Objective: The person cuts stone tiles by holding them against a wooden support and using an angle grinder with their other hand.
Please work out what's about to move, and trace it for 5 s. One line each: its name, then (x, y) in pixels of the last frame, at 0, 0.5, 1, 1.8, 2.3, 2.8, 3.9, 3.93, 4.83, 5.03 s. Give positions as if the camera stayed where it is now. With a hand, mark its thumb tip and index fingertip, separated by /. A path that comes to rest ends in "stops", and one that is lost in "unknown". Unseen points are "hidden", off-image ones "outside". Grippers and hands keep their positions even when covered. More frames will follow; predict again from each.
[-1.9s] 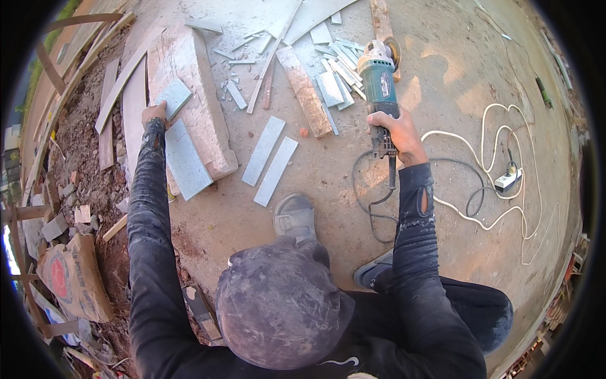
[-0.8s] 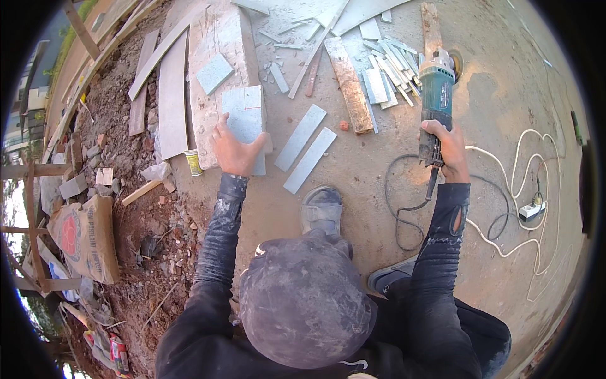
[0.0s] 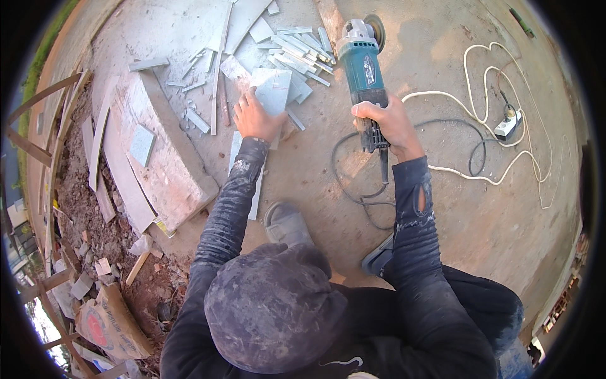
teal angle grinder: (365, 74) (345, 73) (321, 76) (256, 92) (246, 95) stops
wide rectangular blue-grey stone tile: (270, 102) (266, 102) (272, 115) (276, 97) (281, 105) stops
left hand: (282, 113)/(252, 88) (273, 129)/(240, 100) (259, 128)/(253, 131) (258, 123)/(259, 120) (253, 120)/(258, 117) (255, 121)/(258, 118) stops
right hand: (356, 108)/(360, 102) (340, 110)/(344, 101) (320, 117)/(324, 108) (263, 131)/(281, 113) (250, 130)/(271, 112) (250, 131)/(268, 116) (253, 130)/(268, 121) stops

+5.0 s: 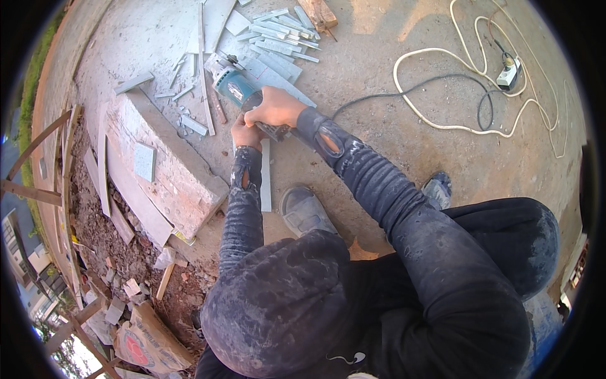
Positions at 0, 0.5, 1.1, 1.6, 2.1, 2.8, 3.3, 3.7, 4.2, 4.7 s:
teal angle grinder: (237, 88) (237, 89) (240, 90) (240, 92) (242, 93) (247, 95) stops
right hand: (251, 122)/(266, 111) (252, 127)/(268, 104) (254, 126)/(271, 111) (257, 129)/(273, 107) (260, 130)/(274, 108) (264, 133)/(278, 112) (266, 134)/(281, 112) stops

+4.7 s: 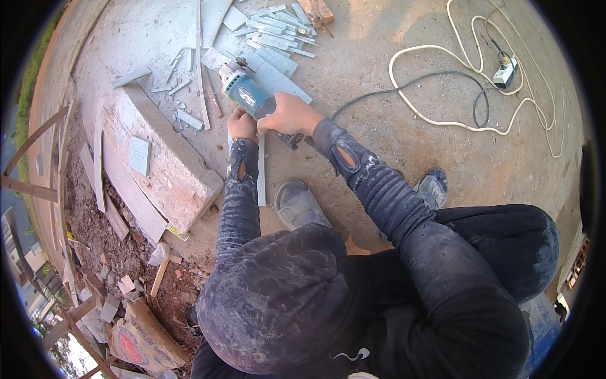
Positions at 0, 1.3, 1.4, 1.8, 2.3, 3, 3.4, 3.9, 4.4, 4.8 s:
right hand: (263, 128)/(278, 107) (256, 122)/(271, 107) (255, 121)/(270, 106) (256, 121)/(270, 109) (259, 124)/(271, 111) (261, 125)/(272, 111) (260, 126)/(273, 108) (262, 126)/(272, 112) (260, 126)/(273, 110) (249, 119)/(266, 100)

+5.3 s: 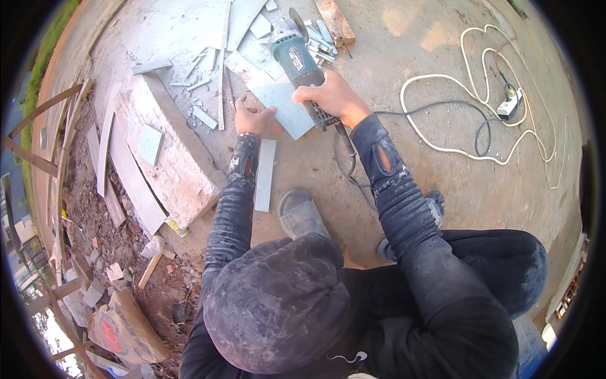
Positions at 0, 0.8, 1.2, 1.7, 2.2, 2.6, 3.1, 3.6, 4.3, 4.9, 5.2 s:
teal angle grinder: (298, 64) (328, 58) (323, 56) (282, 70) (233, 116) (233, 119) (237, 116) (238, 121) (244, 121) stops
wide rectangular blue-grey stone tile: (281, 106) (284, 102) (286, 102) (272, 101) (279, 91) (285, 102) (285, 96) stops
left hand: (271, 109)/(246, 98) (281, 121)/(240, 99) (260, 120)/(259, 126) (258, 121)/(260, 126) (255, 141)/(256, 137) (252, 149)/(254, 142) (251, 145)/(255, 137) (251, 142)/(253, 136) (260, 138)/(257, 136) stops
right hand: (298, 96)/(302, 90) (324, 90)/(328, 85) (320, 89)/(325, 83) (289, 106)/(293, 97) (248, 147)/(264, 128) (244, 151)/(262, 136) (249, 148)/(266, 131) (248, 153)/(265, 133) (257, 152)/(270, 131) stops

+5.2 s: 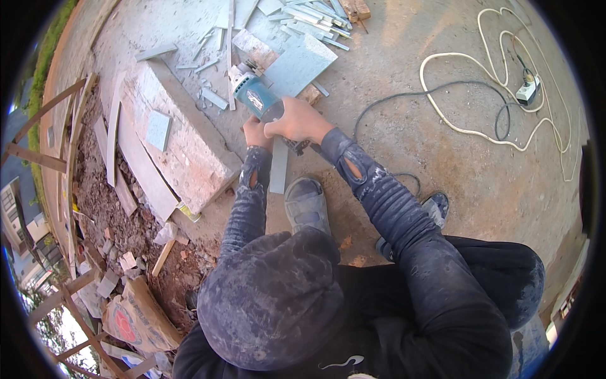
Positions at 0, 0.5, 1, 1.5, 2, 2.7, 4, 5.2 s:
right hand: (270, 131)/(284, 111) (272, 132)/(286, 112) (273, 134)/(288, 112) (275, 135)/(291, 115) (278, 136)/(290, 117) (280, 141)/(292, 124) (282, 142)/(296, 127) (281, 141)/(294, 128)

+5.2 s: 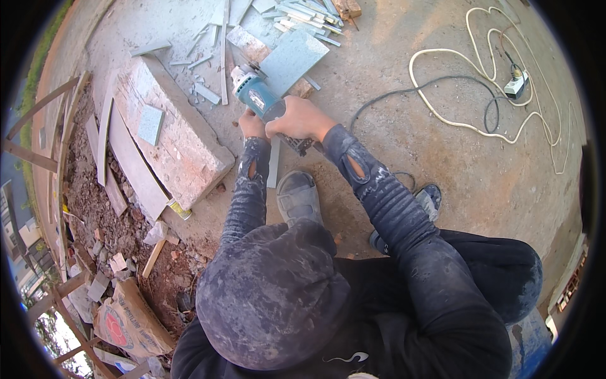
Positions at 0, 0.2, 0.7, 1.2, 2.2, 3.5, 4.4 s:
teal angle grinder: (259, 97) (259, 97) (258, 98) (258, 97) (258, 96) (283, 53) (357, 21)
wide rectangular blue-grey stone tile: (289, 64) (289, 64) (288, 64) (287, 64) (288, 63) (279, 73) (251, 80)
left hand: (262, 110)/(262, 102) (264, 106)/(264, 102) (264, 105)/(264, 102) (265, 104)/(263, 102) (262, 107)/(262, 101) (270, 97)/(267, 95) (227, 108)/(221, 103)
right hand: (273, 133)/(286, 121) (273, 134)/(287, 121) (273, 131)/(284, 123) (274, 131)/(286, 123) (273, 130)/(284, 122) (290, 91)/(298, 82) (351, 55)/(356, 52)

